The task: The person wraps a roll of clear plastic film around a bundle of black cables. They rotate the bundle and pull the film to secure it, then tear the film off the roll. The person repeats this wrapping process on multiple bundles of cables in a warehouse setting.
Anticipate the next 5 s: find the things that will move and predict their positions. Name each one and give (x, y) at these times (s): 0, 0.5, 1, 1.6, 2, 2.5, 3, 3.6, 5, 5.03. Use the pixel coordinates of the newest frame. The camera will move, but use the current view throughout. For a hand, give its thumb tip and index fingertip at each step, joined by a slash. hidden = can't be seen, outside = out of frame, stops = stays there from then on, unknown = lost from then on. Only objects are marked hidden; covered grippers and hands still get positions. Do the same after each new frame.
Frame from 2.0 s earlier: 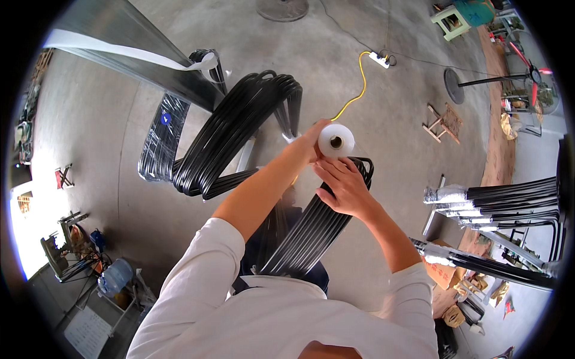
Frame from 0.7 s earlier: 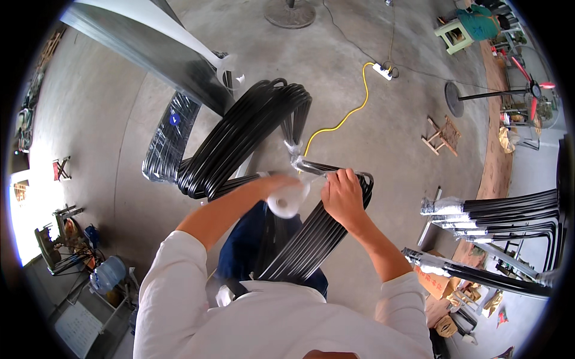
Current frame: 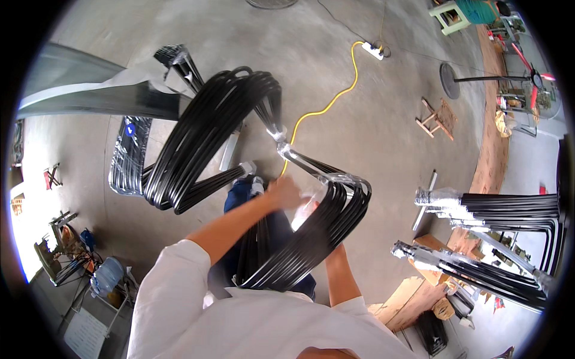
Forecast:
roll of clear plastic film: (305, 215) (319, 204) (365, 229) (373, 220) (388, 144) (290, 197) (290, 204) (306, 204) (329, 222) (329, 220)
bundle of bent black tubes: (316, 235) (324, 238) (328, 238) (328, 237) (327, 242) (318, 248) (318, 248) (318, 248) (321, 242) (320, 243)
left hand: (310, 202)/(299, 196) (359, 165)/(362, 189) (355, 186)/(351, 190) (358, 172)/(351, 191) (355, 170)/(351, 187) (277, 191)/(291, 195) (280, 197)/(296, 194) (289, 197)/(300, 193) (326, 190)/(347, 167) (328, 191)/(352, 173)
right hand: (324, 211)/(311, 203) (336, 206)/(325, 199) (352, 207)/(356, 196) (381, 214)/(375, 208) (397, 133)/(386, 131) (284, 207)/(302, 178) (295, 218)/(303, 193) (289, 210)/(297, 187) (349, 217)/(338, 213) (348, 218)/(338, 214)

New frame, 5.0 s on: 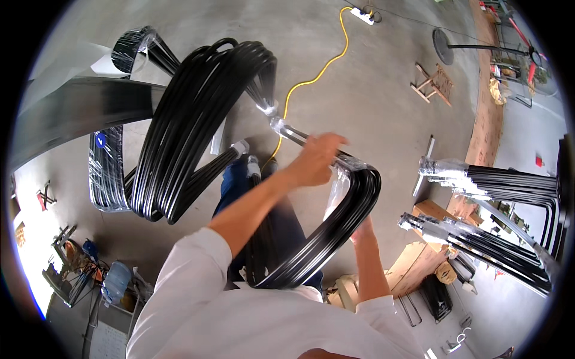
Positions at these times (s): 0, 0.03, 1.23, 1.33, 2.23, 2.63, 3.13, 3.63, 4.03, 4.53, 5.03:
roll of clear plastic film: (336, 203) (336, 200) (270, 163) (271, 158) (351, 221) (367, 216) (305, 197) (318, 177) (300, 181) (342, 205) (350, 211)
bundle of bent black tubes: (334, 232) (334, 232) (314, 231) (314, 231) (307, 224) (314, 240) (321, 233) (331, 242) (331, 242) (326, 228) (336, 247)
left hand: (332, 169)/(354, 144) (334, 170)/(359, 150) (242, 164)/(280, 173) (259, 148)/(296, 159) (299, 192)/(329, 210) (293, 265)/(307, 258) (296, 241)/(295, 225) (300, 179)/(303, 183) (298, 190)/(303, 192) (288, 214)/(289, 209) (290, 256)/(317, 259)
right hand: (358, 196)/(345, 192) (357, 197)/(345, 193) (282, 176)/(296, 162) (284, 176)/(293, 161) (374, 210)/(357, 196) (373, 208)/(399, 173) (292, 199)/(346, 174) (285, 196)/(325, 172) (352, 201)/(353, 192) (331, 208)/(336, 204) (342, 215)/(354, 211)

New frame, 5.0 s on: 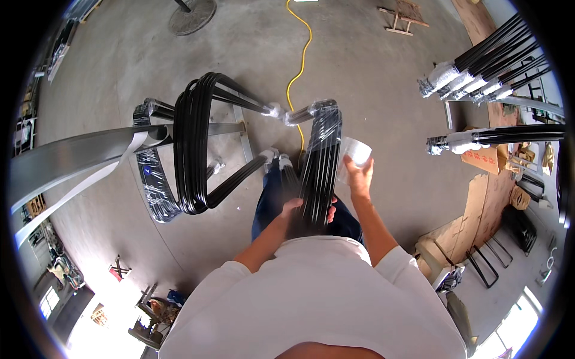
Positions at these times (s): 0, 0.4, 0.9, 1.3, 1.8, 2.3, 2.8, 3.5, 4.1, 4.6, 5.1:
roll of clear plastic film: (356, 153) (303, 188) (279, 164) (303, 162) (328, 169) (350, 175) (366, 220) (280, 202) (287, 190) (292, 187) (302, 189)
bundle of bent black tubes: (320, 171) (328, 172) (334, 180) (334, 180) (334, 180) (330, 178) (326, 179) (324, 174) (317, 170) stops
left hand: (303, 201)/(336, 202) (313, 204)/(335, 198) (264, 176)/(276, 173) (294, 168)/(301, 168) (313, 181)/(320, 185) (310, 194)/(337, 204) (297, 203)/(328, 209) (267, 213)/(284, 198) (291, 199)/(288, 189) (293, 201)/(299, 192) (300, 214)/(286, 198)
right hand: (346, 158)/(362, 153) (299, 196)/(331, 164) (272, 178)/(301, 151) (288, 187)/(297, 174) (333, 182)/(321, 183) (342, 177)/(346, 171) (378, 220)/(370, 194) (339, 175)/(331, 175) (310, 192)/(300, 193) (315, 189)/(305, 190) (313, 189)/(307, 184)

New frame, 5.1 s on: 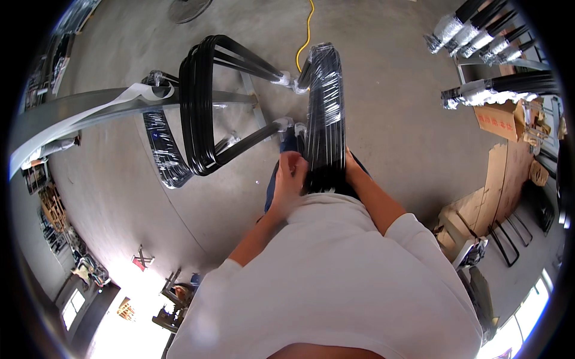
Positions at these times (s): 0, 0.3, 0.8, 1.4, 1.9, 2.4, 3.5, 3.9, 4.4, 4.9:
roll of clear plastic film: (314, 143) (321, 144) (332, 146) (328, 189) (317, 172) (318, 174) (345, 178) (341, 182) (320, 192) (289, 181)
bundle of bent black tubes: (326, 119) (310, 122) (300, 126) (332, 141) (324, 144) (327, 143) (324, 198) (324, 198) (324, 198) (342, 160)
left hand: (313, 168)/(298, 153) (329, 188)/(283, 161) (319, 180)/(274, 169) (329, 203)/(309, 172) (337, 201)/(302, 167) (306, 176)/(294, 169) (302, 193)/(292, 188) (364, 209)/(318, 181) (344, 206)/(303, 192) (308, 193)/(274, 181)
right hand: (326, 143)/(320, 140) (315, 141)/(308, 137) (329, 151)/(327, 141) (321, 203)/(340, 170) (313, 175)/(317, 161) (315, 173)/(315, 162) (341, 181)/(339, 164) (336, 186)/(336, 176) (309, 145)/(319, 133) (323, 146)/(329, 140)

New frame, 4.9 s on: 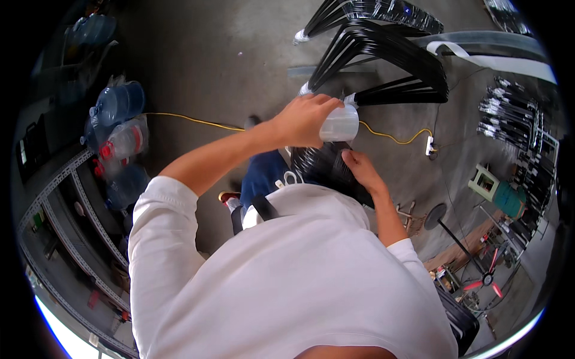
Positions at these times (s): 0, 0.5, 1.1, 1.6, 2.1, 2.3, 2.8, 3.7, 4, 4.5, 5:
roll of clear plastic film: (338, 123) (342, 124) (327, 143) (313, 159) (302, 185) (280, 197) (259, 170) (339, 136) (321, 157) (293, 189) (274, 158)
bundle of bent black tubes: (337, 172) (342, 172) (342, 182) (342, 182) (335, 183) (326, 190) (318, 192) (307, 190) (298, 205) stops
left hand: (317, 139)/(342, 107) (325, 131)/(353, 114) (283, 143)/(280, 136) (304, 163)/(315, 158) (298, 175)/(306, 173) (275, 189)/(285, 189) (246, 153)/(263, 164) (287, 128)/(304, 137) (318, 177)/(321, 175) (289, 180)/(297, 178) (262, 145)/(275, 146)
right hand: (344, 153)/(340, 156) (352, 132)/(343, 118) (325, 154)/(324, 141) (313, 170)/(320, 155) (309, 149)/(308, 144) (298, 169)/(300, 146) (245, 166)/(258, 164) (335, 130)/(339, 134) (325, 168)/(322, 173) (299, 140)/(301, 139) (259, 152)/(266, 153)

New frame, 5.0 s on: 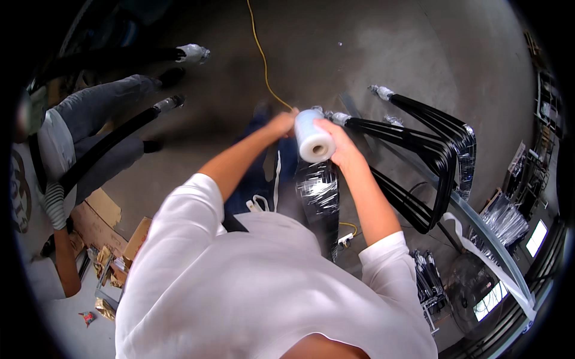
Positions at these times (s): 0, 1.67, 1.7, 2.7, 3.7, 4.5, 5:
roll of clear plastic film: (314, 136) hidden hidden (269, 172) (322, 116) (291, 157) (327, 139)
bundle of bent black tubes: (321, 199) (321, 199) (321, 199) (321, 210) (323, 195) (337, 202) (376, 208)
left hand: (302, 113)/(306, 126) (303, 162)/(319, 175) (301, 162)/(317, 174) (257, 157)/(281, 160) (315, 96)/(335, 102) (278, 136)/(301, 146) (327, 119)/(340, 131)
right hand: (317, 119)/(308, 124) (319, 169)/(310, 175) (324, 165)/(317, 170) (310, 172)/(318, 150) (309, 169)/(324, 146) (350, 213)/(351, 201) (358, 226)/(372, 215)

